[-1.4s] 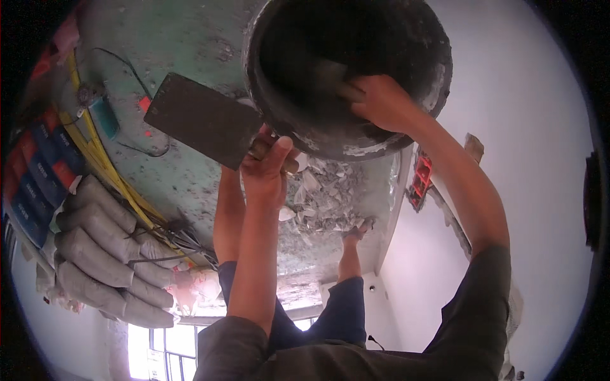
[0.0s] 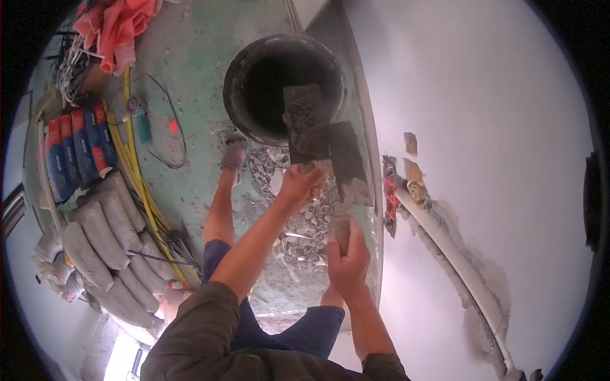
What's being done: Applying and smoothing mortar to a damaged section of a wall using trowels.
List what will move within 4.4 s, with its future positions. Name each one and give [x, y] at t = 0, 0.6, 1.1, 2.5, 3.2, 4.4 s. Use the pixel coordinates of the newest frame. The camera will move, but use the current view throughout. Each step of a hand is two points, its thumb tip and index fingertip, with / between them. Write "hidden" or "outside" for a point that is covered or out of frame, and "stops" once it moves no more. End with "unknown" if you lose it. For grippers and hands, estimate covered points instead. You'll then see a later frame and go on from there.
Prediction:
wide rectangular trowel: [306, 124] [304, 151] [361, 194] [391, 186] stops
narrow plastering trowel: [349, 167] [358, 191] [381, 245] [398, 211] [396, 216] [396, 219]
left hand: [324, 168]/[317, 176] [305, 196]/[295, 202] [358, 224]/[350, 230] [390, 213]/[390, 212] [384, 218]/[384, 208] [384, 221]/[383, 213]
right hand: [331, 237]/[351, 214] [358, 251]/[340, 239] [368, 276]/[363, 269] [382, 229]/[388, 225] [381, 233]/[388, 225] [380, 238]/[388, 233]

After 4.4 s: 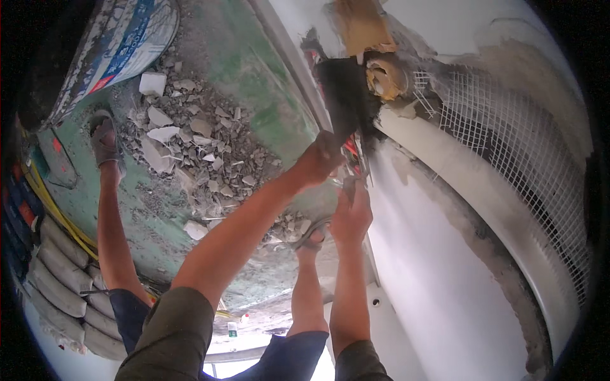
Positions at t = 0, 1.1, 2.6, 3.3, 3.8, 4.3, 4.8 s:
wide rectangular trowel: [340, 99] [351, 104] [351, 102] [353, 102] [351, 101] [352, 102] [343, 97]
narrow plastering trowel: [363, 150] [376, 146] [363, 169] [362, 155] [366, 143] [377, 156] [363, 143]
right hand: [340, 193]/[354, 180] [345, 201]/[350, 189] [342, 224]/[355, 211] [338, 216]/[352, 201] [344, 203]/[357, 189] [343, 212]/[359, 198] [342, 201]/[356, 185]

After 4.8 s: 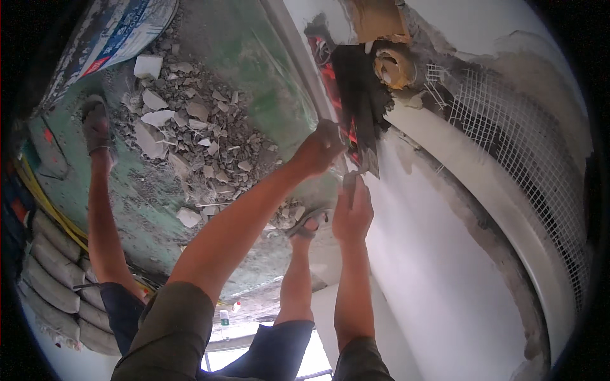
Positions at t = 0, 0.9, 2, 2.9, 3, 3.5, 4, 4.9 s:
wide rectangular trowel: [347, 86] [322, 107] [87, 149] [34, 125] [31, 124] [37, 122] hidden [88, 19]
narrow plastering trowel: [366, 131] [366, 162] hidden hidden hidden hidden hidden [39, 90]
left hand: [347, 150]/[343, 135] [329, 166]/[326, 153] [121, 167]/[112, 155] [34, 132]/[39, 122] [28, 133]/[37, 120] [39, 134]/[47, 119] [24, 145]/[30, 124] [93, 76]/[112, 53]
right hand: [343, 189]/[358, 174] [342, 212]/[355, 199] [96, 9]/outside outside outside [123, 11]/[133, 1] unknown

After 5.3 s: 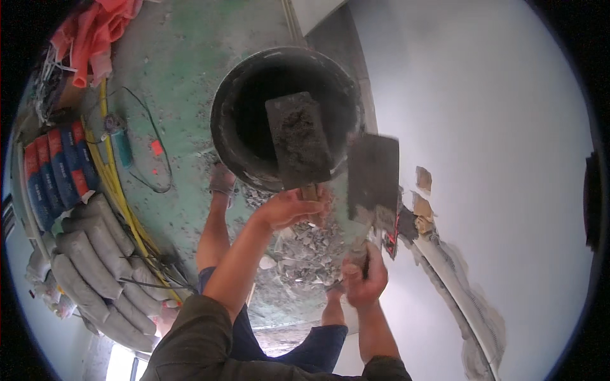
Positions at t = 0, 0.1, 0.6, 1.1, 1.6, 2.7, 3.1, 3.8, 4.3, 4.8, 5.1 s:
wide rectangular trowel: [298, 140] [294, 141] [292, 155] [347, 197] [390, 170] [393, 161] stops
narrow plastering trowel: [373, 181] [345, 167] [321, 195] [392, 249] [410, 237] [416, 206] [414, 194] [418, 185] [420, 201] [420, 194] [424, 213]
left hand: [321, 208]/[322, 196] [316, 209]/[317, 198] [309, 227]/[313, 219] [362, 248]/[360, 244] [396, 208]/[397, 201] [394, 200]/[394, 195] [392, 198]/[391, 196] [394, 197]/[394, 192] stops
right hand: [353, 261]/[358, 237] [371, 244]/[349, 224] [366, 239]/[342, 238] [384, 291]/[373, 281] [394, 263]/[400, 254] [392, 241]/[400, 232] [391, 230]/[399, 223] [397, 226]/[405, 218] [392, 236]/[400, 230] [395, 230]/[402, 225] [394, 241]/[402, 237]

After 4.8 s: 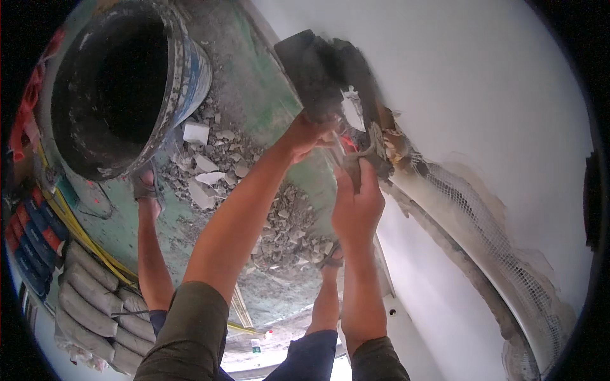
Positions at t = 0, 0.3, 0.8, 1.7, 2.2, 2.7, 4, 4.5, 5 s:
wide rectangular trowel: [309, 75] [315, 73] [313, 71] [310, 68] [321, 70] [306, 67] [309, 60] [311, 58] [324, 63]
narrow plastering trowel: [364, 98] [384, 127] [352, 89] [357, 93] [394, 122] [349, 107] [350, 98] [351, 94] [378, 93]
left hand: [336, 125]/[334, 114] [338, 125]/[336, 117] [343, 127]/[341, 121] [344, 122]/[342, 116] [348, 124]/[346, 117] [341, 119]/[340, 113] [340, 116]/[343, 115] [343, 116]/[346, 114] [350, 125]/[350, 123]
right hand: [341, 170]/[355, 159] [346, 189]/[362, 178] [344, 166]/[358, 145] [339, 161]/[354, 147] [354, 184]/[369, 169] [352, 172]/[365, 163] [340, 153]/[354, 147] [347, 151]/[357, 144] [351, 154]/[364, 143]

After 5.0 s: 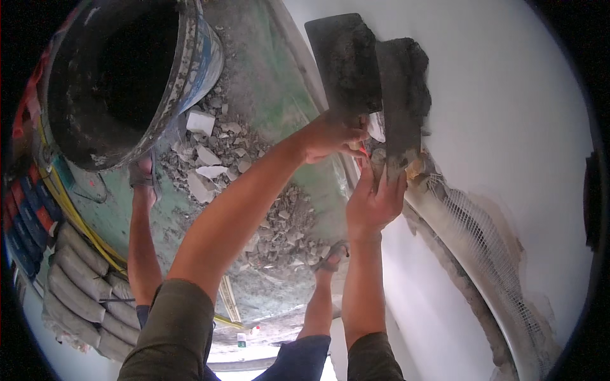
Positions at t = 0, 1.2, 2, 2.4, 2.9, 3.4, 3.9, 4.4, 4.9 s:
wide rectangular trowel: [345, 65] [357, 136] [355, 134] [358, 135] [360, 136] [361, 137] [368, 140] stops
narrow plastering trowel: [399, 105] [376, 173] [384, 144] [408, 157] [396, 179] [399, 152] [417, 175] [401, 141] [397, 177]
left hand: [365, 134]/[365, 132] [372, 193]/[375, 188] [368, 188]/[367, 175] [370, 190]/[366, 170] [375, 194]/[373, 176] [372, 194]/[370, 171] [374, 198]/[371, 174] [376, 195]/[374, 172] [376, 197]/[376, 180]
right hand: [364, 165]/[379, 155] [361, 230]/[372, 216] [374, 206]/[381, 194] [386, 216]/[396, 201] [380, 233]/[393, 218] [381, 216]/[392, 202] [389, 236]/[402, 221] [388, 206]/[402, 191] [385, 239]/[397, 225]

